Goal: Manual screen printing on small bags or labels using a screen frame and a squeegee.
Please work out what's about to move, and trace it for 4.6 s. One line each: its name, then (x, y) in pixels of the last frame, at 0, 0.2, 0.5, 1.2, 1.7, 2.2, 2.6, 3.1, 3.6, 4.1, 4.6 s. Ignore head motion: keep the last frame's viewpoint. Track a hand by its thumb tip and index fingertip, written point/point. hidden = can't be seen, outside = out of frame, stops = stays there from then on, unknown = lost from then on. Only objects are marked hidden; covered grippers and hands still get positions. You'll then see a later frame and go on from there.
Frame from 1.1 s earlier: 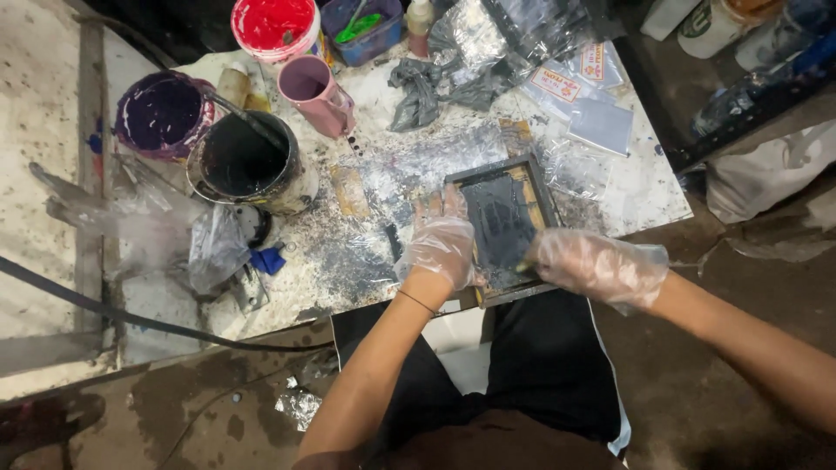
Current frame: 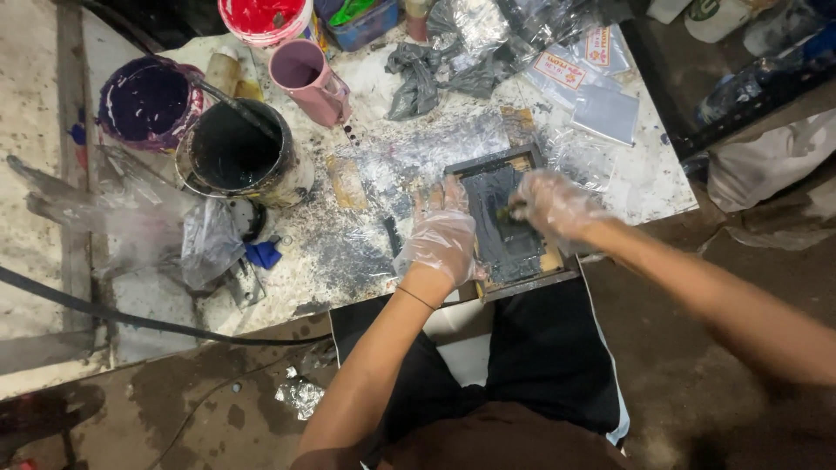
small yellow ink-stained squeegee: (512, 217) (501, 203) (501, 172) (498, 178) (529, 253) (506, 196) (510, 206) (522, 238) (493, 175) (491, 167) (490, 166)
left hand: (486, 282)/(460, 192) (488, 283)/(461, 193) (485, 278)/(457, 192) (490, 280)/(460, 190) (486, 282)/(461, 192) (488, 282)/(462, 191) (484, 279)/(459, 192) (432, 196)/(446, 175) (474, 263)/(458, 192) (489, 281)/(463, 192) (441, 254)/(432, 208)
right hand: (514, 222)/(520, 217) (504, 205)/(506, 195) (509, 175)/(506, 170) (505, 184)/(500, 172) (540, 244)/(531, 236) (519, 173)/(513, 169) (512, 194)/(506, 193) (564, 228)/(534, 209) (509, 183)/(504, 173) (499, 166)/(498, 140) (525, 301)/(519, 265)

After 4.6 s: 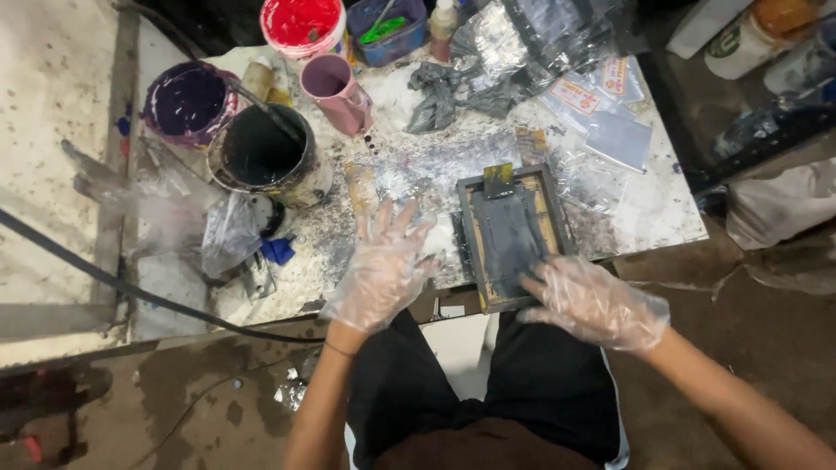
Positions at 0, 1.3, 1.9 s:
left hand: (445, 259)/(439, 215) (471, 316)/(453, 266) (467, 317)/(451, 270)
right hand: (525, 315)/(522, 279) (554, 309)/(530, 291) (552, 305)/(539, 284)

